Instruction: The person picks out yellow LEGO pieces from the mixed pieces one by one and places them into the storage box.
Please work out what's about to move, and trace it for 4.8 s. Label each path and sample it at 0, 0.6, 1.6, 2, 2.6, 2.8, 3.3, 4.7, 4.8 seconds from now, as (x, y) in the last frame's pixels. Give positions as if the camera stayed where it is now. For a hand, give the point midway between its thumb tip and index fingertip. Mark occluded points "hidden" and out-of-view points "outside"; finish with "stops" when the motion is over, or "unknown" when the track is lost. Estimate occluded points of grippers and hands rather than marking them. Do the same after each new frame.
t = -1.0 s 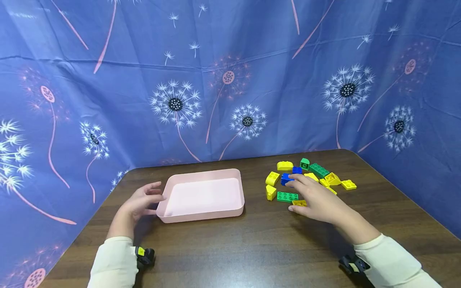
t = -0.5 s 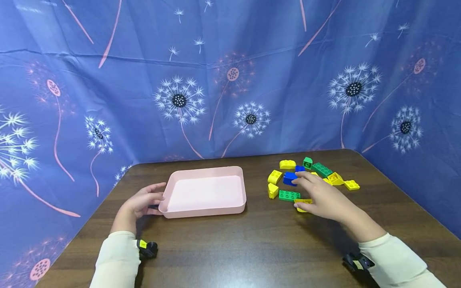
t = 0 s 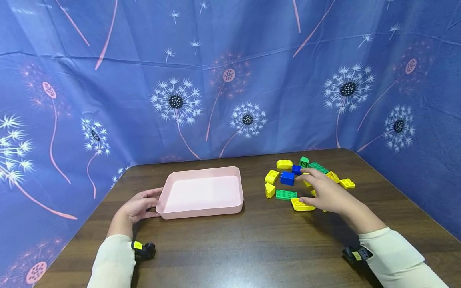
flat yellow rectangular LEGO plate: (303, 205) (301, 204) (298, 205) (292, 202) (274, 189) (266, 185) (249, 180) (209, 175) (209, 176)
right hand: (305, 192) (302, 207) (300, 208) (293, 204) (276, 192) (268, 188) (250, 182) (212, 176) (212, 178)

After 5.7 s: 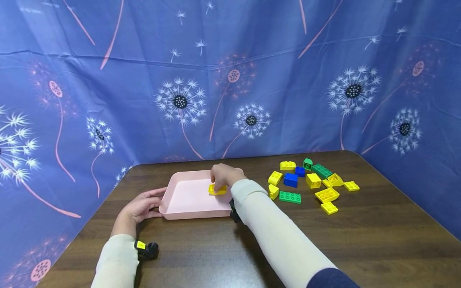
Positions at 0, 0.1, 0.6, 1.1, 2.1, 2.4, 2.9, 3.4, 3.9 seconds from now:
right hand: (219, 190) (219, 189) (219, 185) (227, 189) (270, 197) stops

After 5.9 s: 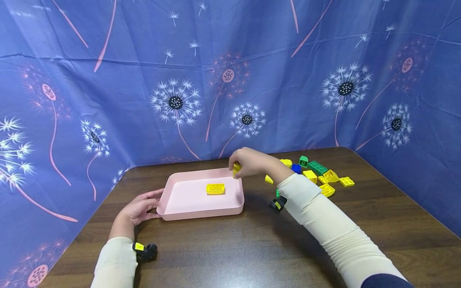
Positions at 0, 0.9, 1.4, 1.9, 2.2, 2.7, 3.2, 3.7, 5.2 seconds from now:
small yellow LEGO brick: (236, 168) (220, 177) (227, 180) (230, 185) stops
right hand: (237, 176) (221, 181) (228, 180) (229, 181) (230, 180) (227, 180) (233, 180) (243, 186) (314, 187)

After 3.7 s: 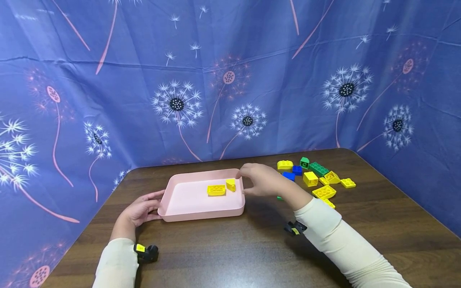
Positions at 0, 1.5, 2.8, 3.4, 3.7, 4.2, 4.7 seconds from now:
flat yellow rectangular LEGO plate: (324, 193) (324, 193) (321, 192) (318, 188) (315, 187) (304, 187) (283, 183)
right hand: (243, 187) (314, 189) (324, 197) (322, 195) (318, 194) (304, 194) (284, 190)

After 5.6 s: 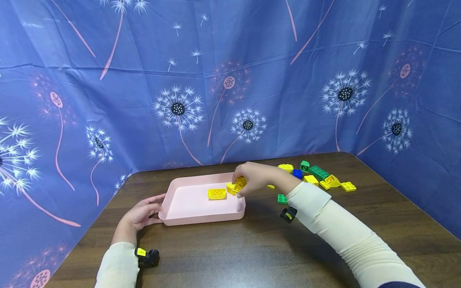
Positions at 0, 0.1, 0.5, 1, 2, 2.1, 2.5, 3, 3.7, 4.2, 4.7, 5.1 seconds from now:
flat yellow rectangular LEGO plate: (239, 185) (235, 185) (219, 186) (207, 196) (209, 206) stops
right hand: (240, 192) (236, 192) (221, 194) (207, 200) (210, 206) (210, 205) (211, 202) (221, 197) (262, 203) (289, 201) (307, 201) (323, 208)

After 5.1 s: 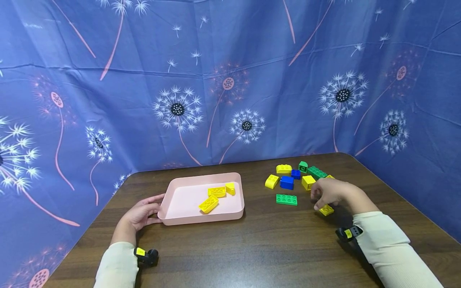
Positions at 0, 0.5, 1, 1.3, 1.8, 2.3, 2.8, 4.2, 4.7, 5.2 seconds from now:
small flat yellow LEGO plate: (326, 210) (325, 210) (322, 208) (319, 204) (314, 197) (309, 193) (296, 191) (233, 195) (227, 202) (229, 206)
right hand: (320, 207) (327, 212) (328, 213) (326, 209) (321, 201) (313, 199) (300, 196) (236, 200) (233, 207) (235, 210)

